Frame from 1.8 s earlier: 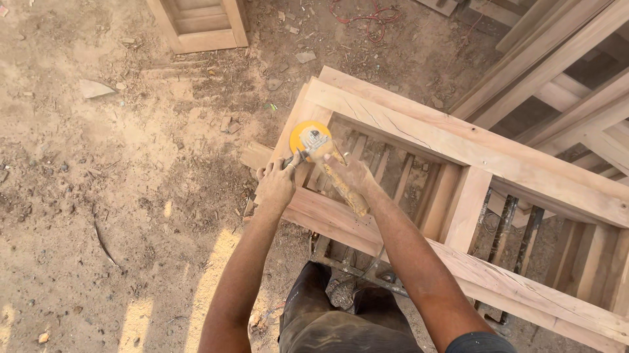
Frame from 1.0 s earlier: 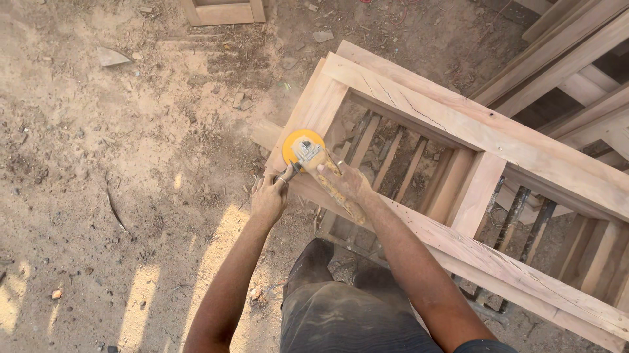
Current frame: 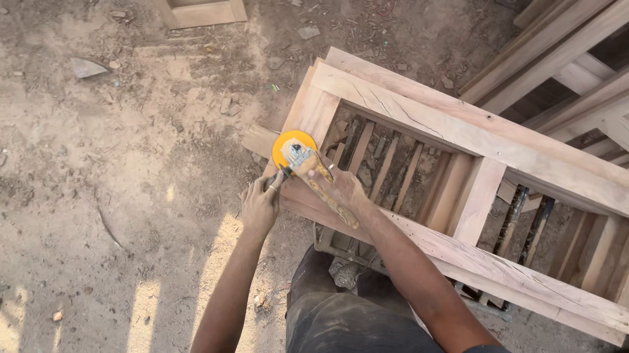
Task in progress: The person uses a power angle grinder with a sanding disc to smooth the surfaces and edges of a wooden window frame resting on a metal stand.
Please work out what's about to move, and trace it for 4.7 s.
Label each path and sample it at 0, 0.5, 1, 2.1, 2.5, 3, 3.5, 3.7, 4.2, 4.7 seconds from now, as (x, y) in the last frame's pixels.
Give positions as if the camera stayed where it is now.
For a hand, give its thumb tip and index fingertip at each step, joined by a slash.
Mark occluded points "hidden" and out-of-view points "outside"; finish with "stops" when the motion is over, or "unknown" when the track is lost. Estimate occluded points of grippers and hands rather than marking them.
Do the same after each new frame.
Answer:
yellow angle grinder with sanding disc: (313, 175) (351, 109) (365, 119) (347, 123) (322, 152) (348, 107) (467, 158) (500, 177) (470, 155) (367, 99)
left hand: (277, 190)/(283, 172) (306, 115)/(320, 95) (317, 126)/(333, 105) (303, 126)/(317, 108) (278, 163)/(289, 143) (313, 105)/(324, 86) (421, 148)/(444, 130) (464, 159)/(487, 145) (442, 140)/(457, 122) (334, 97)/(338, 77)
right hand: (311, 174)/(323, 152) (350, 102)/(367, 92) (363, 113)/(378, 100) (347, 117)/(365, 106) (319, 149)/(338, 139) (349, 103)/(368, 96) (476, 153)/(483, 152) (514, 177)/(514, 182) (485, 147)/(492, 145) (369, 90)/(386, 86)

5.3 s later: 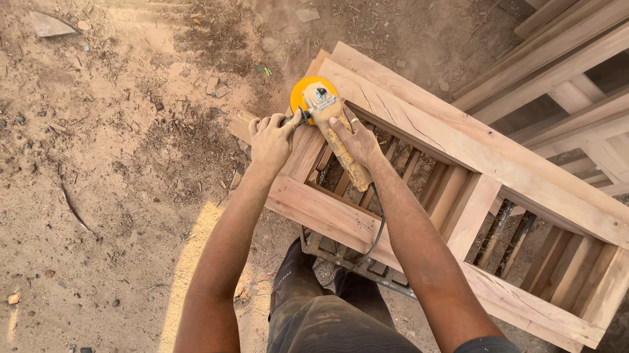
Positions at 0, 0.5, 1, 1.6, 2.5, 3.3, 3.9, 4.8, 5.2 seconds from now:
yellow angle grinder with sanding disc: (332, 126) (317, 159) (306, 187) (304, 205) (377, 132) (489, 193) (369, 109) (336, 112) (322, 136)
left hand: (290, 130)/(300, 114) (277, 167)/(284, 151) (270, 202)/(273, 186) (265, 224)/(269, 206) (334, 131)/(352, 111) (461, 166)/(482, 159) (328, 102)/(346, 83) (289, 115)/(306, 96) (277, 140)/(292, 122)
right hand: (333, 123)/(350, 112) (316, 156)/(332, 137) (305, 190)/(319, 168) (301, 212)/(314, 188) (382, 126)/(396, 116) (502, 185)/(495, 183) (373, 97)/(387, 91) (336, 103)/(354, 93) (322, 130)/(338, 117)

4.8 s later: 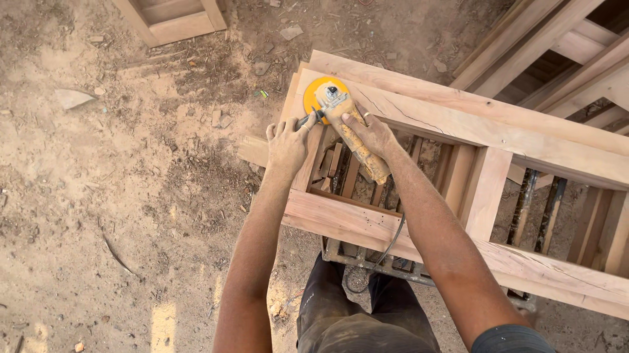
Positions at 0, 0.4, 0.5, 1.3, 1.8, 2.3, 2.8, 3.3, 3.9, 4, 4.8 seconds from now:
yellow angle grinder with sanding disc: (345, 125) (335, 151) (333, 155) (310, 216) (301, 263) (318, 182) (378, 126) (515, 178) (507, 200) (508, 210) (563, 350)
left hand: (300, 136)/(314, 115) (293, 162)/(304, 142) (290, 169)/(302, 149) (277, 241)/(280, 221) (273, 294)/(269, 275) (278, 197)/(287, 177) (337, 123)/(351, 101) (472, 160)/(498, 144) (459, 188)/(486, 173) (457, 199)/(484, 185) (521, 323)/(555, 320)
right hand: (344, 117)/(359, 103) (335, 146)/(348, 129) (332, 152)/(344, 134) (308, 219)/(317, 191) (302, 273)/(307, 239) (315, 183)/(329, 162) (379, 117)/(394, 108) (528, 167)/(531, 161) (524, 198)/(523, 188) (524, 210)/(524, 200) outside/(554, 346)

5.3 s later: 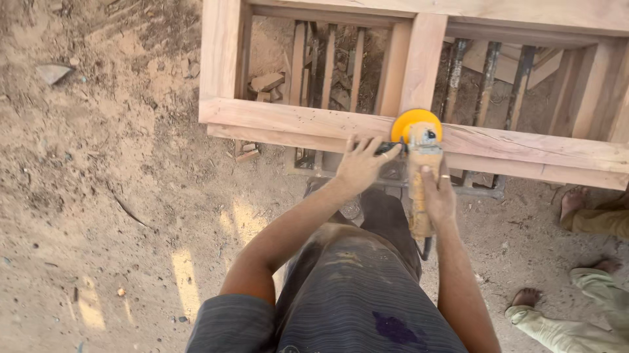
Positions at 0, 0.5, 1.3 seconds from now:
yellow angle grinder with sanding disc: (423, 168) (299, 130) (292, 124)
left hand: (377, 165)/(400, 147) (270, 147)/(268, 120) (257, 142)/(259, 118)
right hand: (429, 171)/(444, 158) (297, 128)/(317, 110) (288, 124)/(310, 116)

